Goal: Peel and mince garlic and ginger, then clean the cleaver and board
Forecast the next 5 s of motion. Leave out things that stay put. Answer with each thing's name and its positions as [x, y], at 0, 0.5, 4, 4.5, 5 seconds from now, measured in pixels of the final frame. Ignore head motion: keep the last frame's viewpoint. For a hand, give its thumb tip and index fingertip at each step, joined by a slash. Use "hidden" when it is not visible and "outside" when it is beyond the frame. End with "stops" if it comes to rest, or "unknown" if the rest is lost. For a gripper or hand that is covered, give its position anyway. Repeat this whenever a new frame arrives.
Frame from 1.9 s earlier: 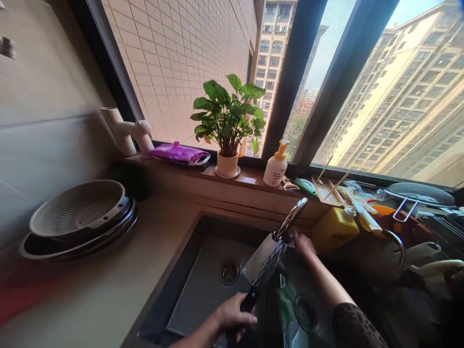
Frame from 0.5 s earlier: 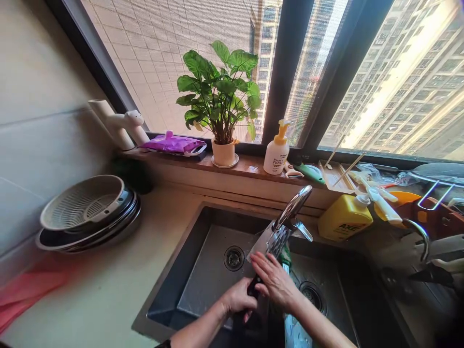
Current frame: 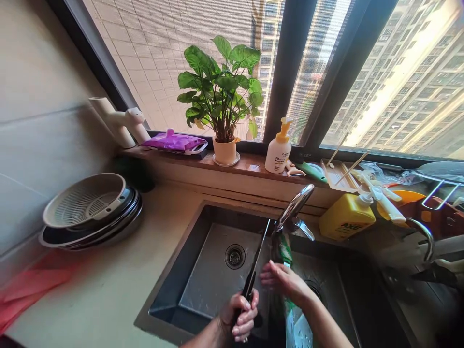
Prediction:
cleaver with black handle: [254, 266] [255, 264] hidden [138, 278] [138, 278]
left hand: [249, 306]/[253, 304] [254, 298]/[253, 317] outside outside [271, 301]/[271, 302]
right hand: [269, 260]/[263, 269] [250, 275]/[251, 287] unknown

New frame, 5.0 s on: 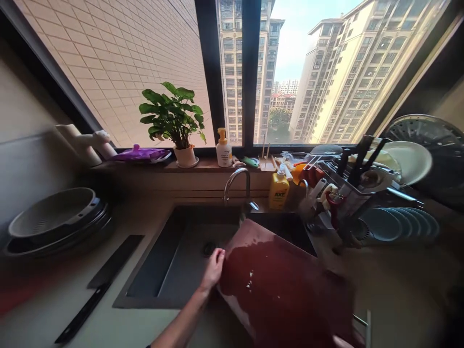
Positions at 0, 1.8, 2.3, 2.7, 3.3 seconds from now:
dark red cutting board: [283, 288] [232, 243] [233, 247] [234, 244] [230, 241]
left hand: [224, 251]/[226, 254] [223, 249]/[218, 234] [233, 204]/[240, 210] [217, 225]/[216, 216] [270, 225]/[264, 209]
right hand: [316, 317]/[314, 295] [255, 241]/[259, 238] [257, 241]/[261, 240] [256, 241]/[260, 240] [256, 237]/[256, 235]

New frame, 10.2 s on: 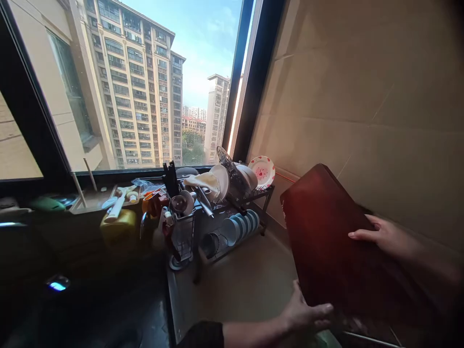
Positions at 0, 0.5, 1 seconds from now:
dark red cutting board: [348, 256] [316, 212] [296, 200]
right hand: [346, 230]/[346, 218] [318, 200]/[316, 194] [295, 192]/[293, 188]

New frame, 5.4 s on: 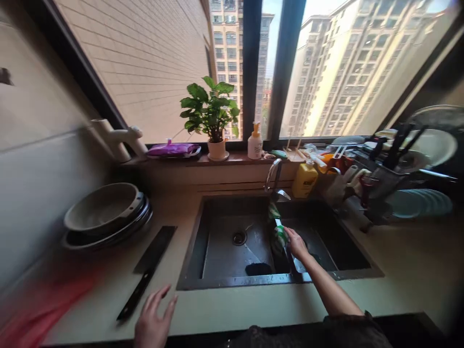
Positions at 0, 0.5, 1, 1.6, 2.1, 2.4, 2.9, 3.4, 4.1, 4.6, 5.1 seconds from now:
green and white striped cloth: [281, 239] [264, 233] [213, 298] [152, 341] [148, 311] [178, 316] [178, 312] [179, 270] stops
left hand: [172, 296]/[169, 288] [205, 294]/[201, 276] [194, 292]/[200, 294] [134, 313]/[143, 326] [201, 306]/[195, 297] [161, 319]/[168, 311] [154, 284]/[160, 282] [140, 292]/[140, 284] [147, 232]/[149, 230] [166, 147]/[171, 157] [168, 152]/[168, 155]
right hand: [290, 241]/[282, 231] [263, 218]/[260, 222] [215, 261]/[218, 270] [205, 301]/[208, 303] [176, 261]/[167, 264] [202, 277]/[200, 266] [204, 291]/[209, 295] [181, 296]/[165, 294] [196, 156]/[198, 157] unknown

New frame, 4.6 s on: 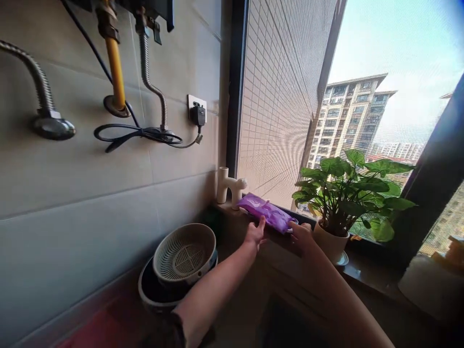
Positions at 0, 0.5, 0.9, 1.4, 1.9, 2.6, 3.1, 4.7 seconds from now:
purple wipes pack: [266, 212] [261, 216] [247, 287] [248, 293] stops
dark rectangular whetstone: hidden hidden [268, 219] [283, 247] outside outside outside hidden
left hand: [264, 212]/[262, 222] [263, 216]/[261, 220] [253, 315]/[248, 306] [251, 291]/[246, 288] unknown

